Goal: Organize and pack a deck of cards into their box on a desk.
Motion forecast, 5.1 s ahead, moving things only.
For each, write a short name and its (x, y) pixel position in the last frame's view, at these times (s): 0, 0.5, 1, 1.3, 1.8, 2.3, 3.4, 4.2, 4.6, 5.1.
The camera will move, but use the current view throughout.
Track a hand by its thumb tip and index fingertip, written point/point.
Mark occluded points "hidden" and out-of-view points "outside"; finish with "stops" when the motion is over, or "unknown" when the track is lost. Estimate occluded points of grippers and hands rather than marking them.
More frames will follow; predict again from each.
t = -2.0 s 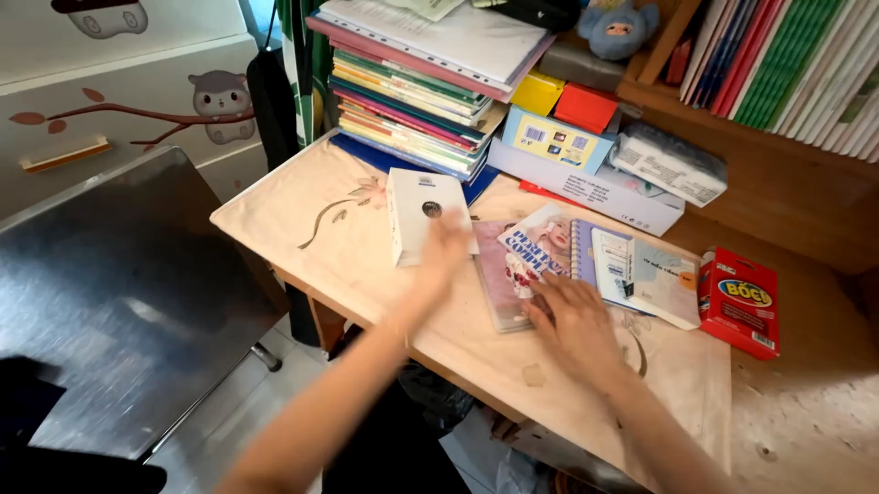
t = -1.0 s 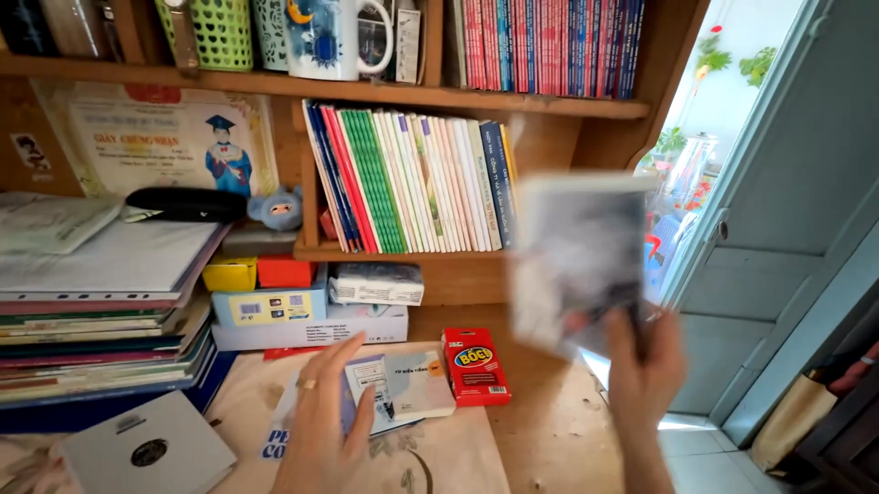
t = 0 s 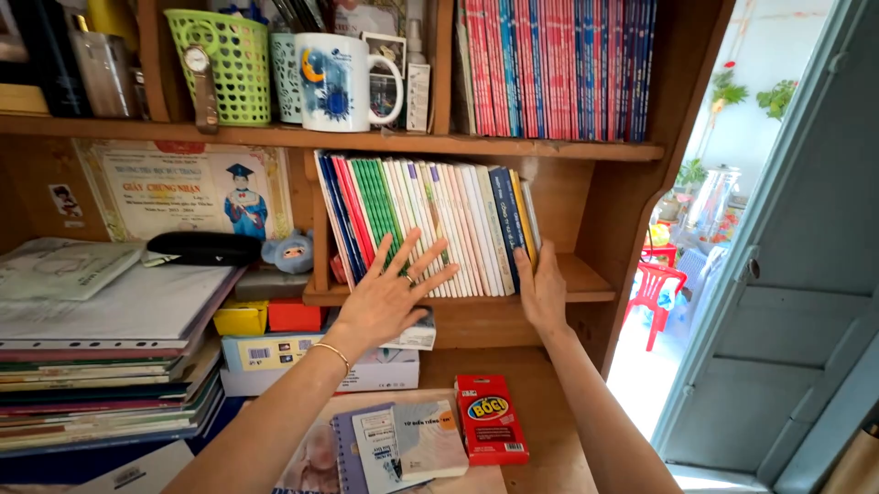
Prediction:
thin pink-grey photo booklet: (532, 217) (528, 215) (528, 214) (529, 212) (508, 266) stops
thick white 'Miss You' book: (137, 473) (137, 473) (137, 473) (137, 473) (137, 473) (137, 473) outside (540, 224) stops
left hand: (426, 317)/(456, 264) (422, 319)/(456, 264) (425, 313)/(459, 268) (463, 309)/(503, 271) (467, 358)/(482, 293) (60, 483)/(33, 465) outside (435, 298)/(459, 252) (439, 301)/(460, 253) (439, 312)/(457, 259)
right hand: (522, 249)/(531, 240) (518, 249)/(533, 239) (506, 246)/(525, 247) (508, 241)/(528, 238) (513, 246)/(537, 246) (390, 389)/(402, 355) outside/(225, 465) (526, 237)/(551, 225) (521, 229)/(543, 227) (540, 246)/(554, 244)

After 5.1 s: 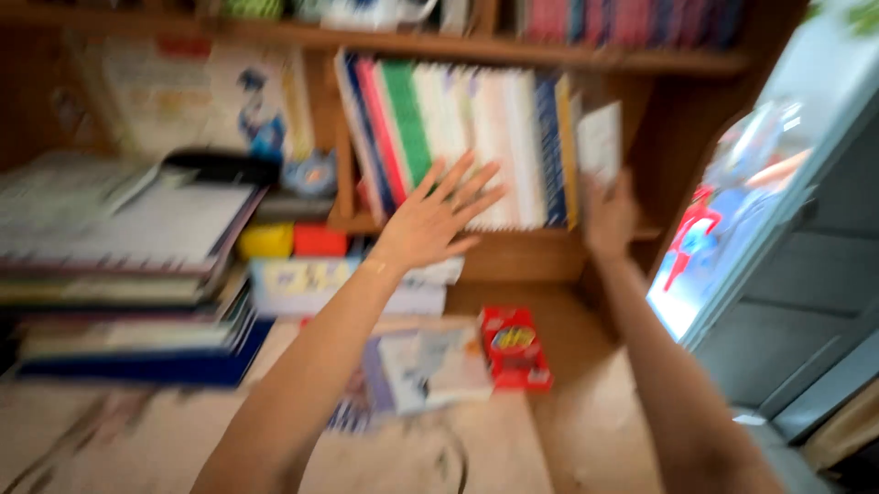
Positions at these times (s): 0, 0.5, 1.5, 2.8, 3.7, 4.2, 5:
thick white 'Miss You' book: (599, 148) (609, 170) stops
purple spiral notebook with 'Perfect Couple' card: (376, 377) (376, 377) (392, 375) (389, 326) (310, 304) (429, 322) (645, 149)
small pale pocket dictionary: (456, 365) (456, 365) (438, 358) (398, 331) (392, 380) (412, 384) (469, 397)
small blue and white notepad: (405, 370) (405, 370) (412, 365) hidden (393, 328) hidden hidden
left hand: (479, 242)/(503, 184) (346, 324)/(334, 310) (393, 349)/(364, 335) (396, 350)/(394, 338) (254, 317)/(285, 296) (381, 342)/(403, 307) (510, 375)/(523, 341)
right hand: (591, 174)/(605, 172) (462, 321)/(459, 314) (422, 359)/(434, 335) (399, 386)/(441, 307) (413, 366)/(425, 330) (393, 367)/(425, 311) (645, 157)/(644, 156)

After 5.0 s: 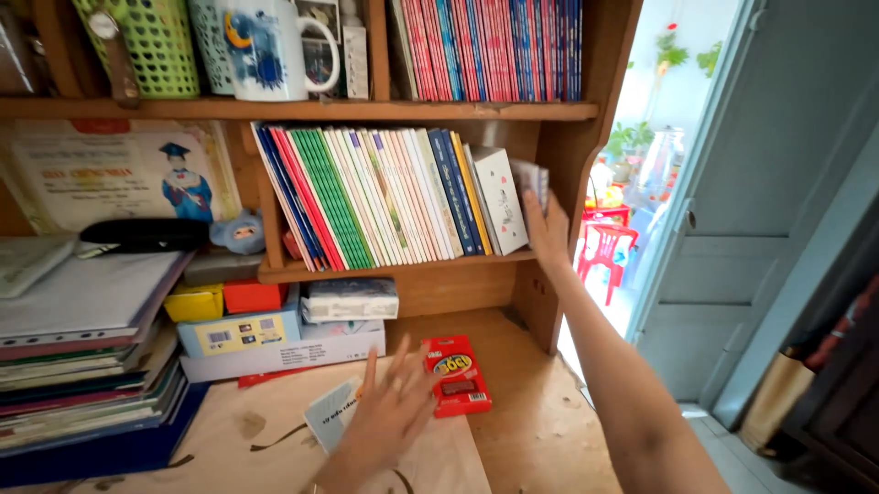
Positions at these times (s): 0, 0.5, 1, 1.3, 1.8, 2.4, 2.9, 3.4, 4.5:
small pale pocket dictionary: (334, 414) (334, 414) (334, 414) (334, 414) (288, 446) (282, 435) (306, 412) (367, 392) (536, 191)
small blue and white notepad: hidden hidden hidden hidden hidden hidden (320, 430) (334, 445) (364, 335)
left hand: (432, 403)/(440, 368) (423, 263)/(449, 218) (423, 278)/(449, 230) (364, 329)/(357, 293) (261, 403)/(268, 390) (291, 398)/(312, 400) (287, 404)/(294, 402) (348, 453)/(315, 410) (366, 343)/(378, 345)
right hand: (529, 193)/(531, 191) (531, 198)/(512, 198) (530, 201)/(517, 203) (514, 273)/(529, 250) (325, 444)/(355, 373) (330, 463)/(345, 372) (345, 428)/(374, 358) (405, 374)/(386, 365) (536, 197)/(529, 194)

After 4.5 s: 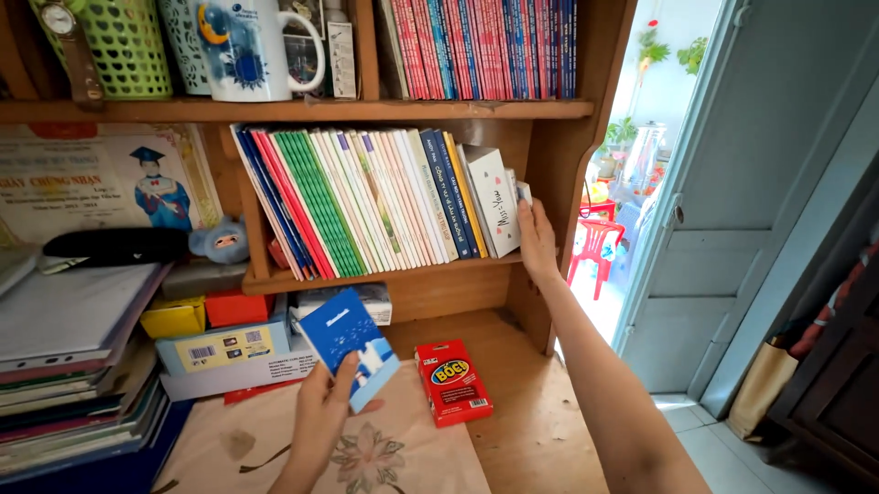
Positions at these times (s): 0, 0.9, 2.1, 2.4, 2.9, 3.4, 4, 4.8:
small blue and white notepad: (349, 349) (406, 306) (527, 194) (535, 200) (528, 219) stops
red card game box: (452, 381) (452, 381) (452, 381) (452, 381) (449, 368) (410, 372) (380, 379) (365, 397)
left hand: (351, 357)/(363, 357) (398, 317)/(417, 315) (408, 364)/(448, 358) (409, 369)/(443, 364) (352, 382)/(375, 374) (390, 408)/(383, 382) (391, 432)/(315, 377) (377, 422)/(367, 397)
right hand: (525, 202)/(517, 198) (525, 214)/(542, 196) (521, 200)/(522, 194) (516, 216)/(546, 192) (431, 377)/(461, 332) (426, 396)/(415, 340) (402, 374)/(387, 374) (403, 395)/(378, 376)

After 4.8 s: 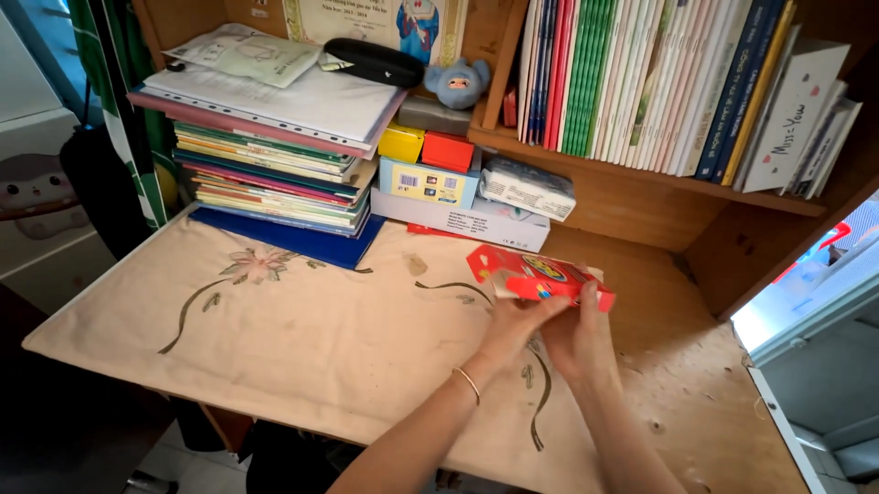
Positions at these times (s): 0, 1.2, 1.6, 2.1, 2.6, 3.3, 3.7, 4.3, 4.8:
red card game box: (540, 277) (677, 271) (529, 249) (519, 231) (537, 225) (604, 295) (599, 288) (607, 275) (624, 279)
card stack with yellow top card: hidden hidden hidden (516, 304) (500, 303) (453, 288) (410, 288) stops
card stack with black top card: hidden hidden hidden hidden (520, 291) (502, 308) stops
left hand: (559, 298)/(551, 275) (541, 287)/(584, 311) (471, 261)/(520, 275) (480, 267)/(529, 284) (489, 272)/(520, 293) (468, 275)/(446, 269) (472, 291)/(470, 261) (586, 305)/(553, 235) (590, 322)/(556, 246)
right hand: (599, 284)/(570, 261) (662, 263)/(720, 224) (522, 255)/(582, 182) (531, 219)/(590, 162) (556, 206)/(607, 161) (669, 289)/(629, 277) (632, 287)/(620, 263) (635, 288)/(618, 252) (635, 293)/(618, 282)

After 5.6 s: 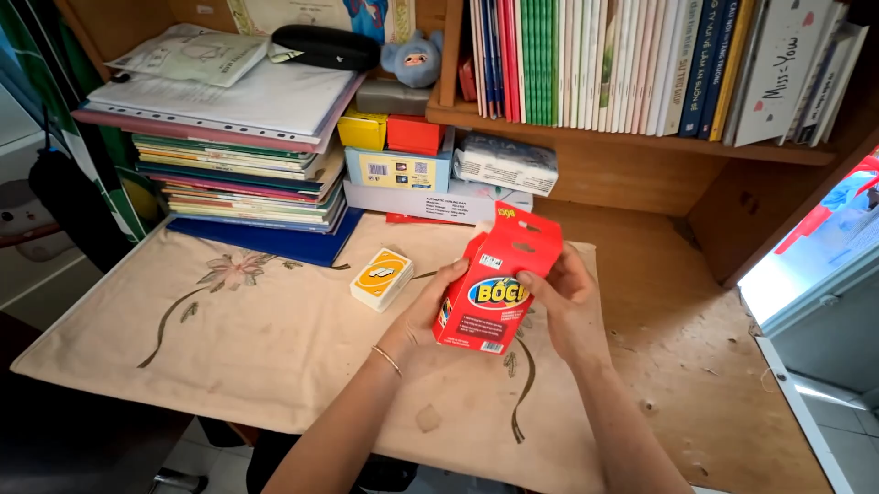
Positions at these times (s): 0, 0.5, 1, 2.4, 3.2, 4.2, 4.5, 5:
red card game box: (497, 284) (488, 232) (420, 150) (350, 113) (313, 105) (276, 268) (335, 277) (403, 320)
left hand: (461, 259)/(492, 265) (460, 231)/(450, 185) (393, 159)/(364, 101) (312, 119)/(286, 76) (261, 145)/(218, 78) (300, 291)/(246, 247) (355, 301)/(305, 255) (398, 349)/(380, 315)
right hand: (523, 278)/(539, 232) (516, 213)/(521, 197) (451, 117)/(442, 89) (395, 101)/(366, 49) (391, 101)/(386, 115) (503, 273)/(501, 264) (453, 294)/(497, 256) (457, 311)/(435, 286)

